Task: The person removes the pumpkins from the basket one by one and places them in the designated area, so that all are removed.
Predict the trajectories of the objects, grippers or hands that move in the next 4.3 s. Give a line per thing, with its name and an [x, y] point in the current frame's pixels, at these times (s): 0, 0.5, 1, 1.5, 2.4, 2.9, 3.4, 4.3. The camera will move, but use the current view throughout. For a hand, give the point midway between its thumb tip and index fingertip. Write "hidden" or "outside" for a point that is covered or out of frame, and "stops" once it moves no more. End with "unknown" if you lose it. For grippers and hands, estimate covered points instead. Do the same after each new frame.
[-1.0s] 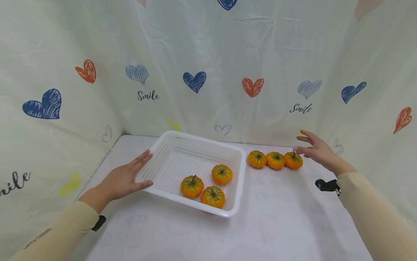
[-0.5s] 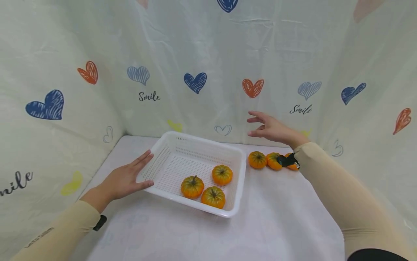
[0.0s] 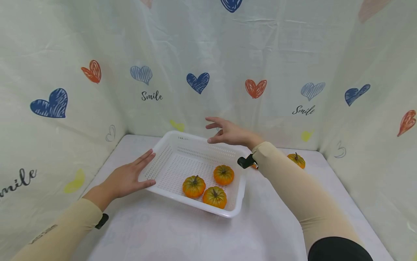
small orange pumpkin: [194, 186] [194, 186] [194, 186] [194, 186] [192, 186] [192, 186] [192, 187] [192, 175]
right hand: [204, 131] [194, 149] [191, 164] [188, 177] [187, 186] [188, 187] [188, 187] [188, 175]

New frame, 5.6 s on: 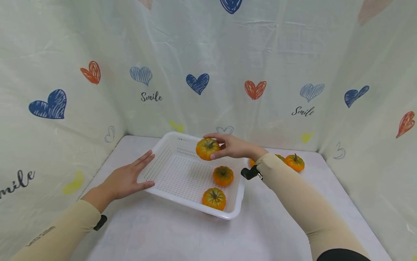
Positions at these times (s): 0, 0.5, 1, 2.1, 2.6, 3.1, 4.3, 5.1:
small orange pumpkin: [208, 149] [227, 141] [254, 146] [262, 180] stops
right hand: [205, 148] [225, 141] [254, 146] [262, 180] [262, 179] [262, 179] [264, 179] [277, 179]

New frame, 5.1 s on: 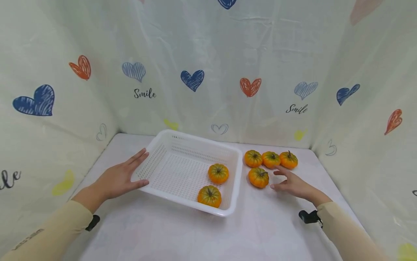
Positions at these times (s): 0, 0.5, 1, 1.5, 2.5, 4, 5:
small orange pumpkin: [218, 173] [218, 173] [218, 173] [217, 174] [193, 172] stops
right hand: [271, 176] [247, 139] [205, 150] [204, 160] [187, 156] [186, 172] [187, 172]

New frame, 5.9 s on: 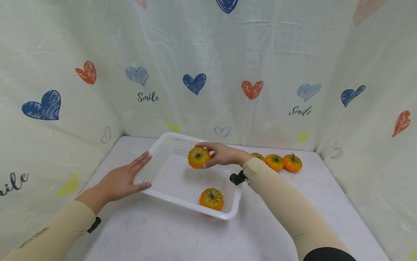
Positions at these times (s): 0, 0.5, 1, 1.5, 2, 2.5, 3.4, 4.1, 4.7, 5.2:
small orange pumpkin: [199, 157] [216, 149] [243, 137] [270, 151] [285, 169] [286, 177] [283, 179] stops
right hand: [196, 158] [214, 149] [242, 138] [270, 150] [286, 169] [286, 177] [284, 180] [283, 180] [283, 180] [294, 173]

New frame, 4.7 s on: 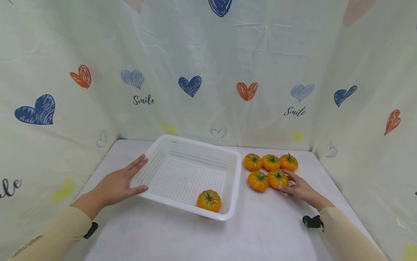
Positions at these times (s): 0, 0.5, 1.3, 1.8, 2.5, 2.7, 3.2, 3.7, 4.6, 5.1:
small orange pumpkin: [209, 201] [209, 201] [209, 201] [209, 201] [209, 201] [209, 201] [195, 197] [179, 193] [175, 191] [174, 186]
right hand: [279, 180] [290, 172] [216, 152] [199, 178] [203, 190] [201, 192] [188, 190] [175, 183] [171, 192] [170, 186]

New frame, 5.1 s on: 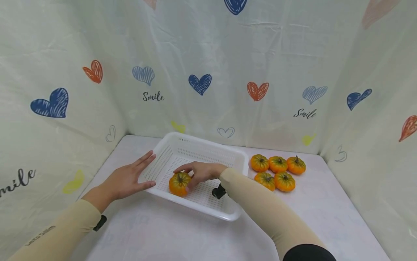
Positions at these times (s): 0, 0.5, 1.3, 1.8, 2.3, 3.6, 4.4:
small orange pumpkin: [180, 183] [183, 175] [191, 164] [217, 152] [259, 149] [307, 181] [305, 184]
right hand: [177, 184] [179, 176] [187, 164] [216, 151] [259, 148] [311, 180] [308, 185]

